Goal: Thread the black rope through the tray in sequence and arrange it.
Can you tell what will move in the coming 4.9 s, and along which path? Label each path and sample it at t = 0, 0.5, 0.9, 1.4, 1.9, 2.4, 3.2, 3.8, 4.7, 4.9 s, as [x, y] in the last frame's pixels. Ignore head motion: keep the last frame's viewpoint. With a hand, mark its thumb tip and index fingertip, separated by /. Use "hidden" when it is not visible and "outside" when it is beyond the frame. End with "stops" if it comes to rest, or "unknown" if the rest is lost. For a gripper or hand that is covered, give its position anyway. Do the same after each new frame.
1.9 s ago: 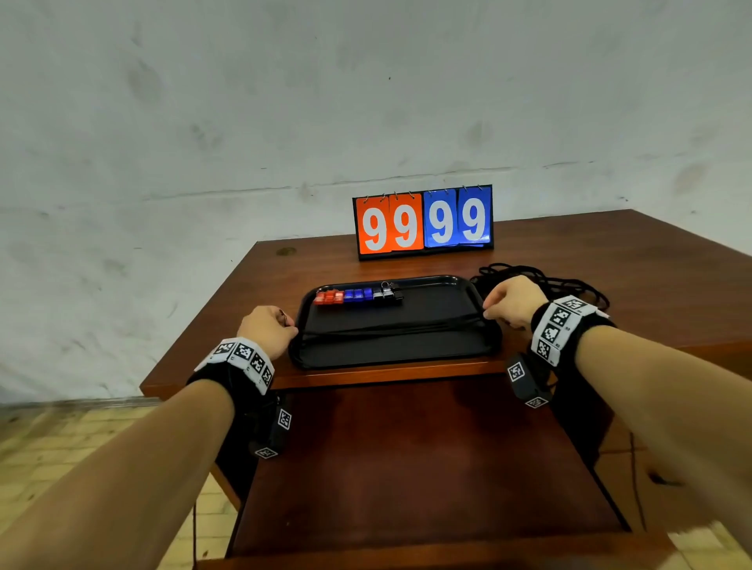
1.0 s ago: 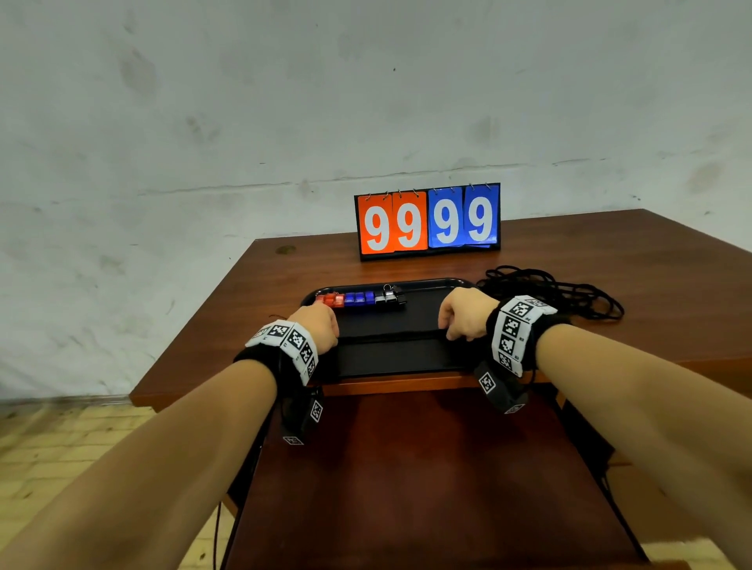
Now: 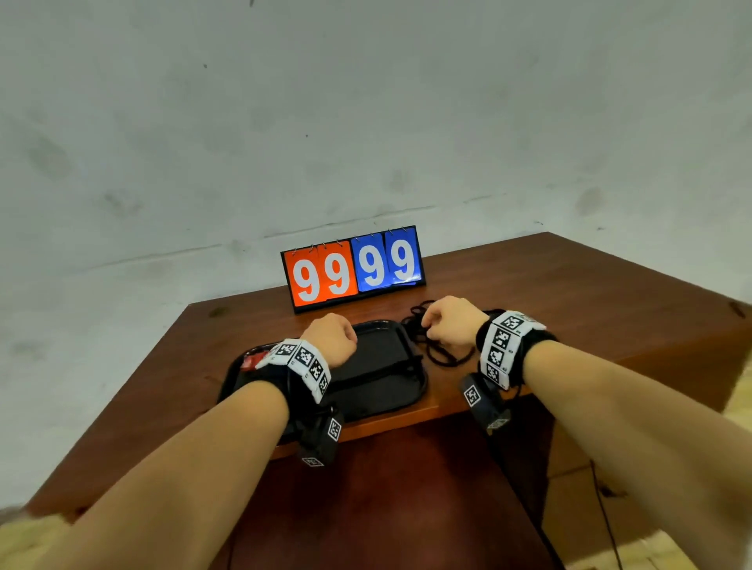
black rope: hidden hidden hidden [435, 322] [426, 323] [437, 283] [443, 267] [434, 255] [437, 241] [436, 242]
left hand: [351, 346]/[358, 347] [397, 325]/[401, 329] [394, 324]/[401, 327] [407, 326]/[413, 327] [405, 325]/[410, 326] [423, 302]/[430, 286] [410, 282]/[410, 291] [424, 268]/[428, 275] [424, 245]/[433, 250] [421, 248]/[432, 249]
right hand: [431, 332]/[423, 327] [443, 336]/[430, 321] [448, 345]/[437, 334] [437, 342]/[438, 335] [436, 328]/[433, 331] [439, 271]/[436, 271] [470, 268]/[465, 272] [440, 269]/[432, 265] [421, 275]/[420, 276] [421, 279]/[420, 275]

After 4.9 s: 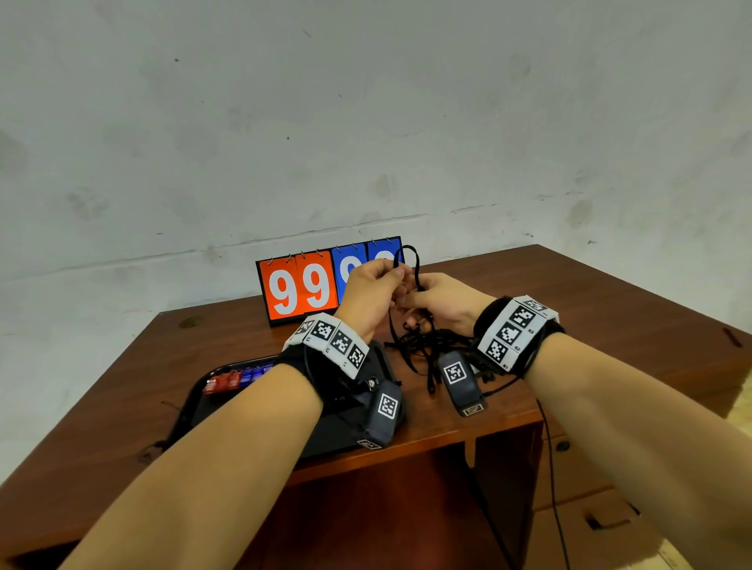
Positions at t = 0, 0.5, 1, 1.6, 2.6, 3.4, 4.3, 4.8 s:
black rope: [415, 261] [418, 266] [416, 274] [416, 298] [383, 315] [301, 325] [218, 355] [223, 359]
left hand: [398, 268]/[410, 269] [401, 269]/[413, 270] [401, 331]/[395, 316] [389, 329]/[394, 327] [372, 315]/[377, 297] [288, 324]/[296, 320] [183, 348]/[192, 351] [140, 364]/[147, 376]
right hand: [399, 300]/[397, 297] [395, 298]/[396, 304] [411, 269]/[403, 278] [438, 276]/[434, 278] [374, 332]/[366, 313] [307, 323]/[311, 341] [246, 350]/[247, 357] [294, 342]/[291, 345]

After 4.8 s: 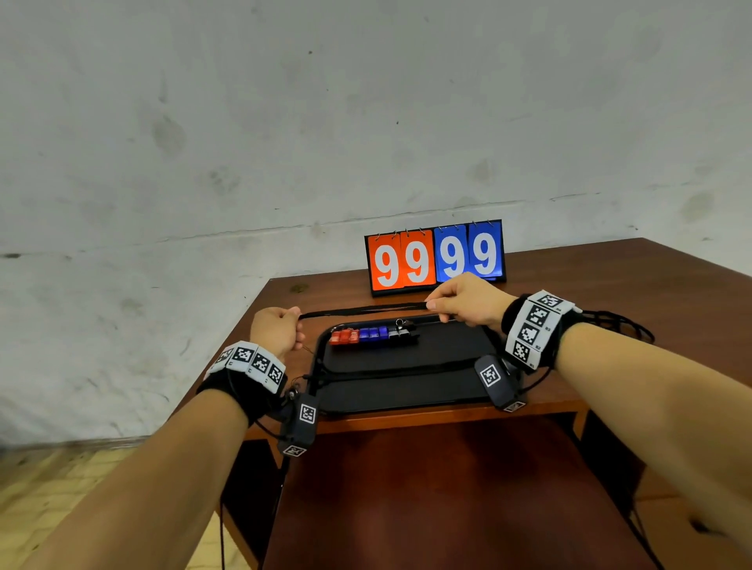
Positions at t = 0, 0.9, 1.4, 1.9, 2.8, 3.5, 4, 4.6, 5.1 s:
black rope: [367, 309] [406, 354] [406, 365] [406, 365] [407, 367] [440, 365] hidden hidden hidden
black rope: hidden hidden hidden hidden hidden [548, 345] [553, 326] [502, 317] [509, 320]
left hand: [294, 309]/[301, 319] [294, 345]/[296, 355] [298, 360]/[303, 362] [300, 361]/[303, 364] [305, 365]/[310, 368] [393, 324]/[401, 319] [517, 318]/[521, 317] [503, 297]/[510, 293] [486, 300]/[494, 296]
right hand: [429, 300]/[424, 304] [501, 340]/[504, 344] [502, 346]/[501, 346] [504, 345]/[502, 345] [502, 350]/[501, 346] [549, 320]/[544, 320] [574, 315]/[565, 312] [514, 328]/[502, 322] [518, 330]/[517, 332]

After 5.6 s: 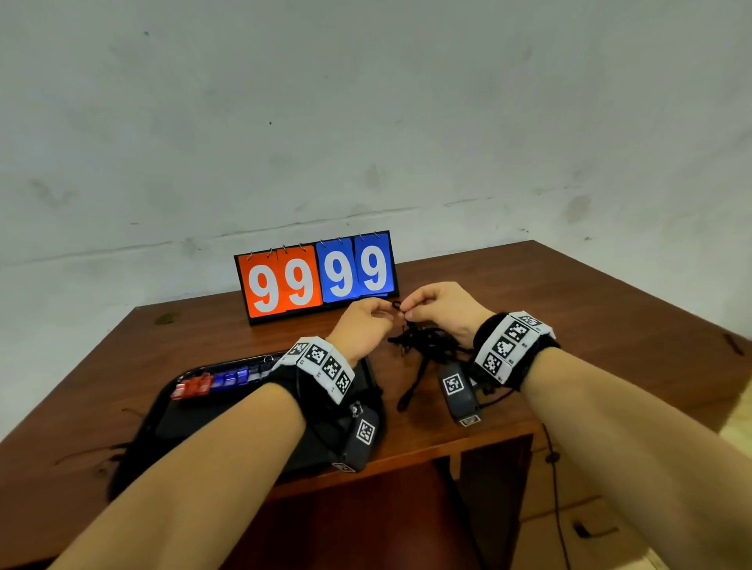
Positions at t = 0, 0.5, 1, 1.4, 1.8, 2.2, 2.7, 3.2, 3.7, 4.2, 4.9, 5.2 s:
black rope: [403, 315] [402, 307] [399, 293] [418, 302] [422, 292] [439, 295] [448, 306] [443, 307] [422, 323] [430, 302] [418, 290] [393, 294]
left hand: [392, 321]/[400, 307] [387, 284]/[390, 287] [348, 261]/[354, 263] [389, 308]/[393, 301] [424, 332]/[426, 330] [393, 326]/[401, 341] [379, 328]/[392, 320] [381, 330]/[388, 323] [409, 317]/[410, 310] [399, 326]/[404, 316] [410, 280]/[406, 271] [383, 291]/[384, 288]
right hand: [407, 319]/[403, 311] [403, 329]/[404, 316] [426, 316]/[429, 329] [427, 266]/[417, 273] [434, 255]/[419, 261] [476, 261]/[463, 264] [469, 272]/[465, 287] [486, 273]/[479, 291] [452, 310]/[429, 282] [442, 296]/[435, 305] [424, 286]/[415, 290] [398, 298]/[391, 296]

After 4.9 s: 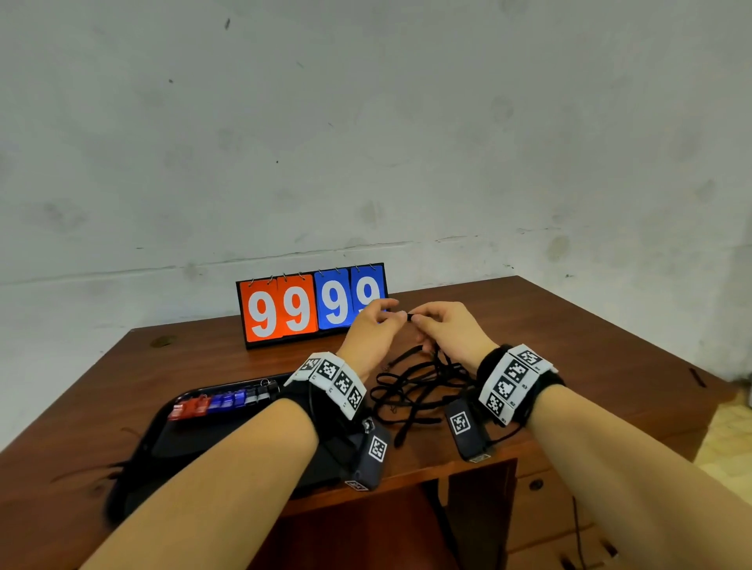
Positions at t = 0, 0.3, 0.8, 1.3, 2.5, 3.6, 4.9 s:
black rope: [410, 319] [386, 322] [297, 323] [177, 400] [238, 446] [234, 457] [215, 459]
left hand: [403, 310]/[399, 301] [379, 319]/[379, 316] [247, 317]/[251, 316] [62, 399]/[52, 402] [104, 454]/[110, 452] [115, 446]/[117, 446] [362, 382]/[366, 379]
right hand: [416, 316]/[407, 319] [392, 326]/[386, 324] [354, 316]/[349, 317] [315, 375]/[313, 378] [363, 403]/[361, 406] [361, 401]/[358, 402] [404, 411]/[395, 399]

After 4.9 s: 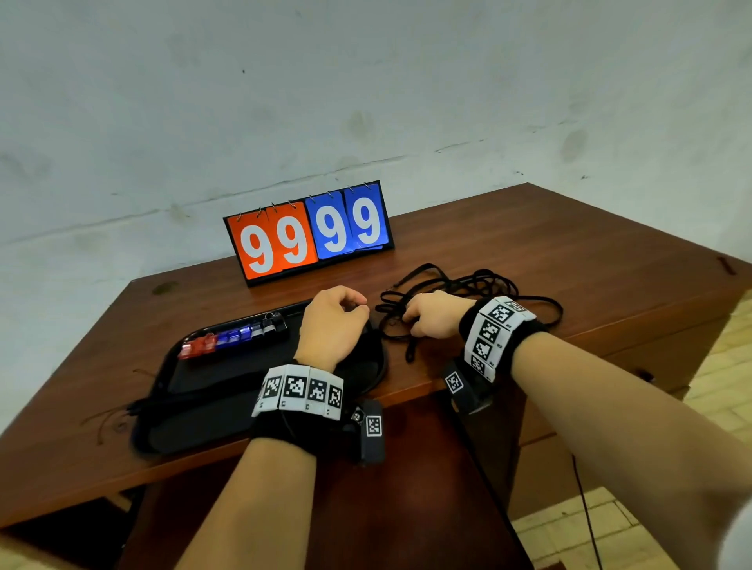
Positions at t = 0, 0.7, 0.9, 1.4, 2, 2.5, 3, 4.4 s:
black rope: hidden [407, 320] [407, 322] [405, 316] [416, 282] [410, 284] [371, 255] [250, 308]
left hand: [365, 304]/[369, 299] [361, 304]/[366, 301] [359, 304]/[365, 300] [358, 302]/[363, 300] [367, 287]/[371, 284] [393, 257]/[392, 264] [309, 247]/[314, 247] [94, 348]/[91, 339]
right hand: [413, 329]/[403, 319] [413, 323]/[399, 322] [413, 323]/[408, 324] [415, 328]/[407, 325] [410, 250]/[404, 246] [396, 263]/[388, 258] [409, 259]/[402, 260] [378, 280]/[371, 278]

